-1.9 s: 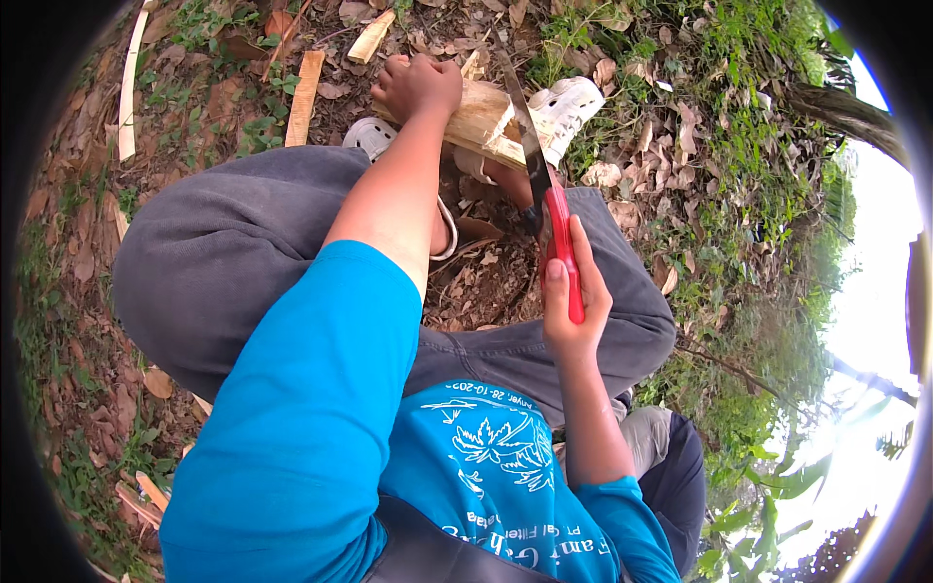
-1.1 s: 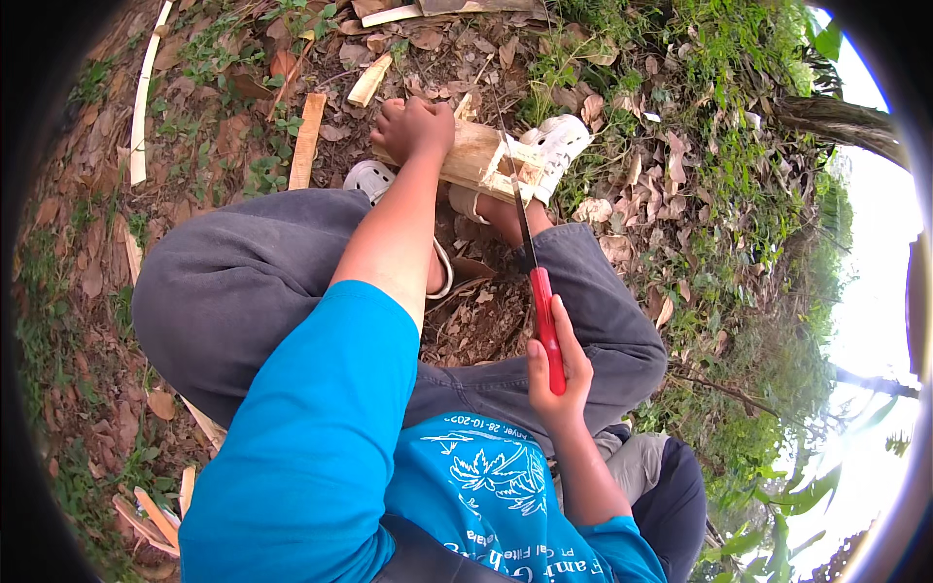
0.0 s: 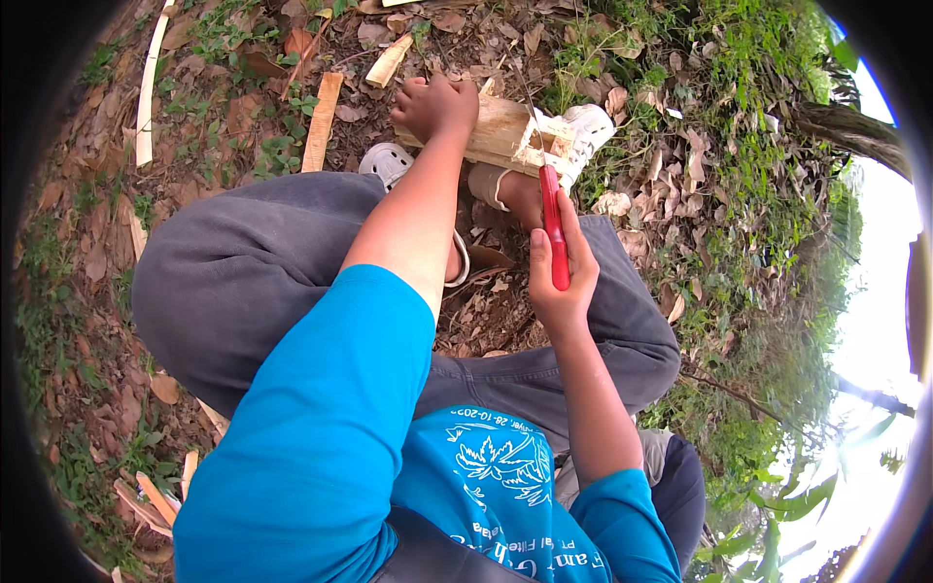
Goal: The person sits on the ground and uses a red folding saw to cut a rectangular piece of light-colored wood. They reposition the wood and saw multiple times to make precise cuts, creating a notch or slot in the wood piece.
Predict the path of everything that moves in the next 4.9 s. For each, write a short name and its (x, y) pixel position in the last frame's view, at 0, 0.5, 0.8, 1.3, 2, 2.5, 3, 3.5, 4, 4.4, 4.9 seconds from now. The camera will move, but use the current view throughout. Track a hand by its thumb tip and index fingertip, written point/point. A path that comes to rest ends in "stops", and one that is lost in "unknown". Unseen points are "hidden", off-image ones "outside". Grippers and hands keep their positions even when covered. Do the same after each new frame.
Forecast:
red-handled hand saw: (547, 169) (588, 280) (553, 151) (586, 263) (595, 281) (560, 161) (556, 152) (558, 169) (556, 173) (554, 162) (534, 202)
notched light wood block: (493, 128) (490, 134) (495, 138) (491, 134) (495, 134) (493, 128) (475, 118) (475, 118) (470, 122) (472, 123) (462, 141)
left hand: (458, 88)/(446, 90) (452, 90)/(440, 90) (460, 89)/(448, 91) (458, 87)/(446, 89) (457, 86)/(442, 85) (466, 81)/(437, 78) (499, 169)/(443, 129) (472, 146)/(440, 148) (477, 134)/(472, 150) (477, 118)/(473, 132) (461, 128)/(458, 136)
right hand: (542, 237)/(568, 196) (589, 344)/(615, 298) (559, 208)/(575, 170) (591, 320)/(612, 273) (600, 349)/(624, 300) (562, 221)/(579, 180) (553, 207)/(574, 167) (541, 210)/(563, 166) (562, 225)/(582, 185) (554, 215)/(575, 173) (525, 266)/(554, 213)

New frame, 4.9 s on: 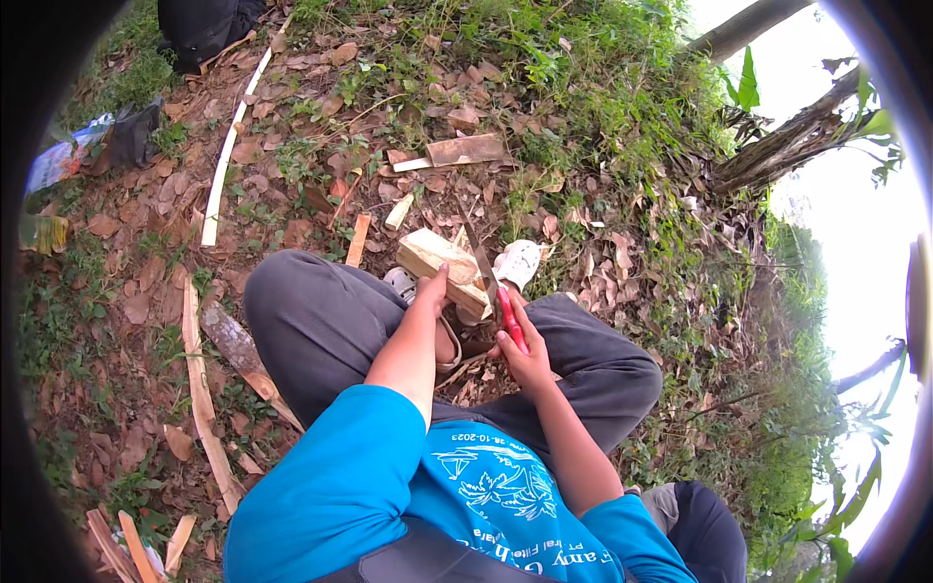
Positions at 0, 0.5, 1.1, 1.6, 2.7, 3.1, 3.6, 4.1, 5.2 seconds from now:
red-handled hand saw: (496, 289) (487, 289) (496, 275) (487, 268) (494, 278) (480, 283) (485, 281) (479, 263) (486, 292)
left hand: (444, 261)/(441, 270) (428, 263)/(395, 266) (445, 266)/(395, 273) (447, 270)/(400, 271) (433, 239)/(417, 242) (432, 247)/(418, 247) (427, 248)/(419, 252) (432, 247)/(425, 249) (435, 247)/(429, 253)
right hand: (497, 332)/(510, 295) (488, 325)/(503, 292) (494, 298)/(507, 278) (489, 296)/(503, 279) (514, 307)/(519, 284) (481, 322)/(495, 293) (499, 307)/(502, 291) (488, 287)/(491, 269) (500, 327)/(507, 306)

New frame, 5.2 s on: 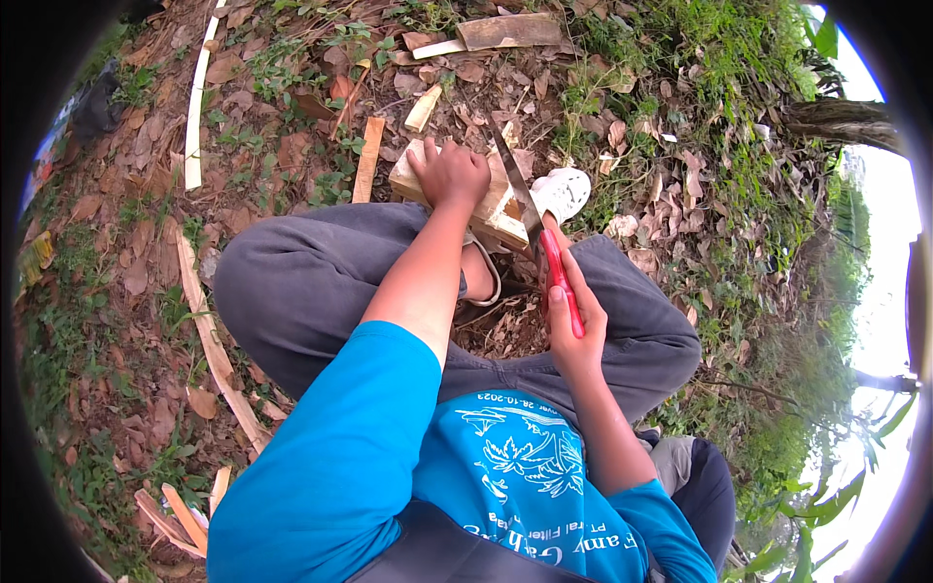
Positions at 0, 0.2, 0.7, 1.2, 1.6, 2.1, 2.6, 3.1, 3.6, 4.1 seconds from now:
red-handled hand saw: (538, 233) (568, 303) (551, 257) (541, 244) (541, 244) (536, 251) (549, 256) (553, 240) (543, 202) (543, 224)
notched light wood block: (475, 192) (474, 193) (476, 189) (465, 177) (460, 171) (452, 166) (459, 171) (485, 192) (494, 189) (497, 189)
left hand: (472, 154)/(464, 158) (471, 153)/(461, 159) (468, 154)/(462, 158) (478, 159)/(460, 143) (506, 183)/(443, 154) (481, 179)/(481, 181) (490, 187)/(485, 189) (466, 143)/(448, 135) (485, 143)/(470, 136) (489, 143)/(471, 136)
right hand: (553, 285)/(563, 252) (593, 369)/(601, 330) (570, 308)/(577, 274) (554, 290)/(559, 258) (546, 284)/(559, 252) (531, 291)/(545, 256) (557, 304)/(568, 270) (569, 297)/(580, 260) (555, 236)/(565, 208) (561, 265)/(574, 235)

